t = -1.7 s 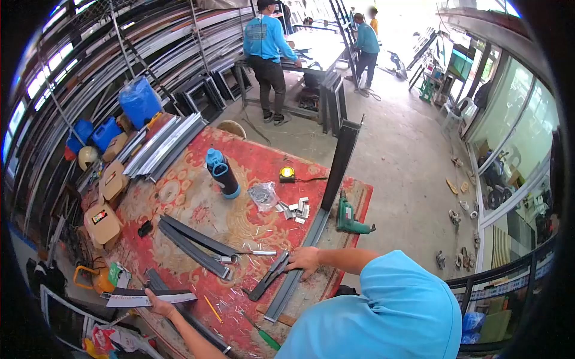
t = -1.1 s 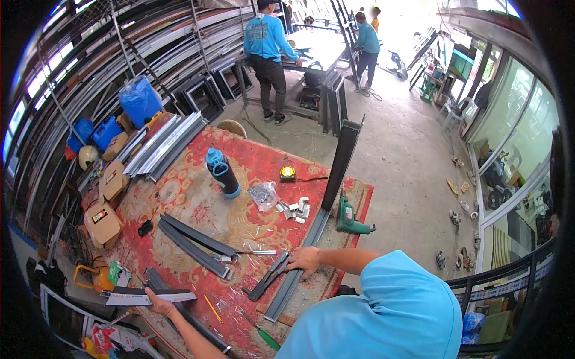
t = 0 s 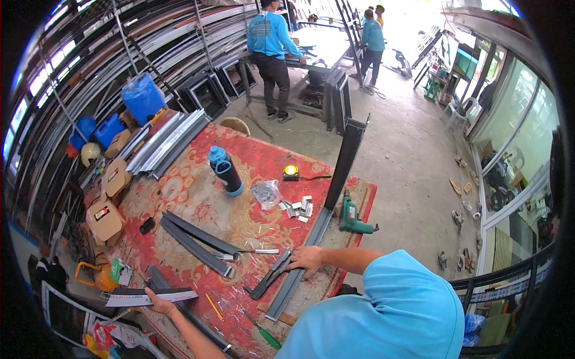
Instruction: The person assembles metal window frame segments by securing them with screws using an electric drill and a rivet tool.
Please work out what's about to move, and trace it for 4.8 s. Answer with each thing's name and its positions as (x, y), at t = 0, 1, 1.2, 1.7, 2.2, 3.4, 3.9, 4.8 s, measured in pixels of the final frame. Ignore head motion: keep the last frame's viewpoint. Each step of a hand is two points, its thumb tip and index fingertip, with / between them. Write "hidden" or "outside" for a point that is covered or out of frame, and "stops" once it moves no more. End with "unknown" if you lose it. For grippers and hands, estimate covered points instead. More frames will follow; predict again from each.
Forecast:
dark gray aluminum profile: (151, 296) (150, 295) (151, 295) (152, 292) (153, 294) (158, 303) (161, 340) (218, 354)
left hand: (143, 288)/(142, 287) (146, 285)/(143, 289) (148, 285)/(144, 288) (151, 283)/(146, 286) (153, 284)/(148, 287) (179, 288)/(169, 287) (203, 322)/(185, 310) (268, 330)/(247, 322)

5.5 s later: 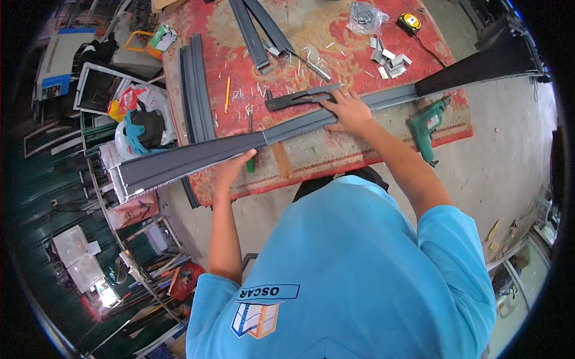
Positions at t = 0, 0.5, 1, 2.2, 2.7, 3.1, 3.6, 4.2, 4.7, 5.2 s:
dark gray aluminum profile: (193, 158) (194, 155) (195, 155) (155, 148) (200, 94) (224, 97) (241, 106) (242, 105) (238, 105) (238, 107)
left hand: (255, 151)/(242, 133) (257, 148)/(245, 130) (267, 151)/(261, 136) (247, 150)/(235, 129) (212, 116)/(242, 110) (225, 112)/(256, 111) (242, 125)/(271, 127) (246, 125)/(271, 127) (244, 123)/(266, 120) (236, 115)/(257, 111)
right hand: (332, 128)/(324, 101) (332, 127)/(323, 101) (331, 126)/(323, 101) (331, 127)/(324, 101) (330, 129)/(323, 102) (331, 129)/(325, 102) (337, 129)/(329, 101) (345, 123)/(332, 100) (340, 115)/(335, 95) (309, 79)/(317, 69)

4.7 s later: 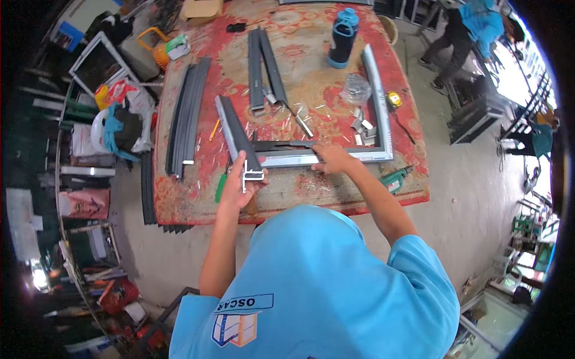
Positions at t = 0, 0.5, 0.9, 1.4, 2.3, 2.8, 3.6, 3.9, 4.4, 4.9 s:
dark gray aluminum profile: (236, 135) (234, 136) (180, 119) (161, 120) (152, 138) (155, 138) (163, 143) (159, 140) (160, 146) (168, 154)
flat metal file: (298, 119) (295, 119) (289, 119) (247, 174) (234, 183) (229, 180) (227, 175) (226, 184) (230, 183) (235, 178)
left hand: (238, 152)/(255, 155) (231, 143)/(249, 145) (190, 124)/(212, 129) (164, 127)/(182, 120) (154, 145)/(173, 133) (156, 143)/(174, 135) (144, 138)/(160, 129) (151, 142)/(177, 134) (157, 149)/(182, 142) (166, 156)/(186, 150)
right hand: (315, 168)/(314, 150) (295, 131)/(304, 124) (300, 135)/(296, 130) (274, 184)/(263, 176) (248, 191)/(238, 176) (245, 186)/(237, 171) (246, 191)/(235, 169) (239, 198)/(229, 184) (242, 186)/(232, 175) (246, 184)/(237, 175)

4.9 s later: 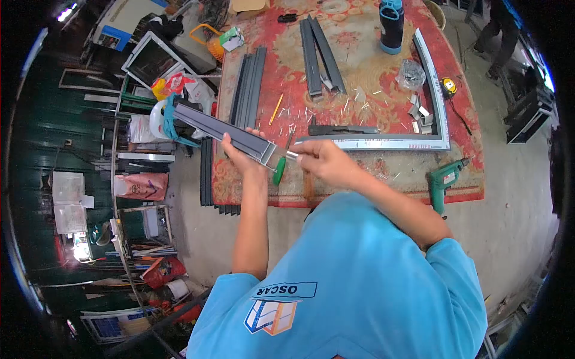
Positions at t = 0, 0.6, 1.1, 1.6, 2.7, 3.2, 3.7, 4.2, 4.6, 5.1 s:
dark gray aluminum profile: (225, 132) (234, 125) (215, 146) (218, 127) (175, 122) (209, 156) (265, 170) (263, 175) (226, 149) (223, 154)
flat metal file: (289, 154) (283, 164) (273, 162) (272, 171) (332, 140) (349, 135) (346, 127) (321, 149) (282, 145) (288, 176)
left hand: (223, 133)/(243, 129) (229, 126)/(252, 124) (202, 142)/(213, 135) (211, 132)/(235, 128) (209, 149)/(220, 130) (227, 163)/(213, 150) (283, 170)/(275, 140) (291, 172)/(286, 150) (241, 147)/(265, 134) (203, 148)/(216, 142)
right hand: (299, 160)/(291, 152) (295, 172)/(286, 159) (299, 178)/(286, 160) (283, 182)/(272, 164) (353, 169)/(343, 146) (367, 164)/(361, 141) (342, 163)/(343, 148) (330, 170)/(326, 158) (292, 167)/(289, 156) (320, 197)/(304, 168)

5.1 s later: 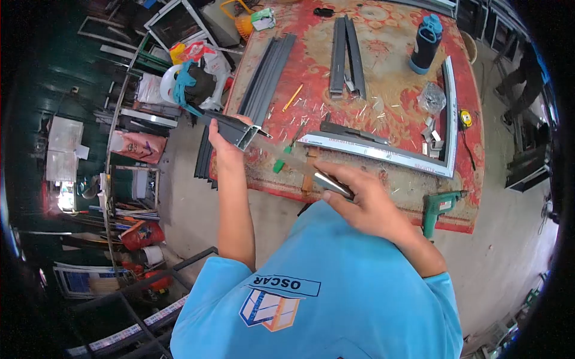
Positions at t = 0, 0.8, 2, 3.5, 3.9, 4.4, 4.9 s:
dark gray aluminum profile: (234, 129) (233, 120) (234, 128) (228, 137) (220, 136) (173, 134) (201, 129)
flat metal file: (302, 166) (308, 170) (311, 161) (300, 160) (320, 155) (330, 158) (321, 163)
left hand: (215, 119)/(229, 116) (216, 109)/(240, 110) (224, 120)/(244, 117) (215, 128)/(232, 127) (205, 128)/(222, 121) (179, 125)/(190, 117) (185, 118)/(195, 115)
right hand: (329, 194)/(320, 162) (319, 187)/(310, 164) (318, 175)/(313, 154) (313, 170)/(308, 155) (343, 170)/(337, 156) (344, 172)/(344, 168) (341, 177)/(335, 163)

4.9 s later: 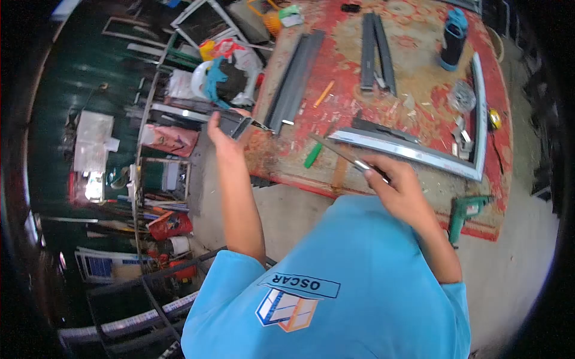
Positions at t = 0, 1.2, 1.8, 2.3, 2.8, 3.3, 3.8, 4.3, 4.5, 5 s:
dark gray aluminum profile: (232, 123) (251, 127) (215, 139) (221, 144) (224, 126) (235, 102) (244, 100) (251, 103) (253, 101) (270, 111)
L-shaped aluminum frame section: (452, 165) (452, 165) (452, 165) (452, 165) (450, 163) (453, 177) (458, 172) (452, 173) stops
flat metal file: (349, 158) (282, 159) (371, 163) (422, 100) stops
left hand: (216, 112)/(226, 109) (230, 114)/(252, 113) (209, 134)/(221, 131) (256, 161)/(252, 155) (263, 150)/(256, 138) (273, 136)/(272, 121) (280, 134)/(279, 121) (267, 127)/(280, 113) (257, 123)/(280, 113) (270, 110)/(274, 107)
right hand: (369, 173)/(363, 159) (303, 182)/(288, 157) (382, 175)/(371, 151) (421, 125)/(424, 113) (406, 164)/(407, 143) (405, 181)/(400, 157) (411, 173)/(406, 150) (404, 170)/(398, 148) (404, 171)/(403, 149) (405, 172)/(404, 150)

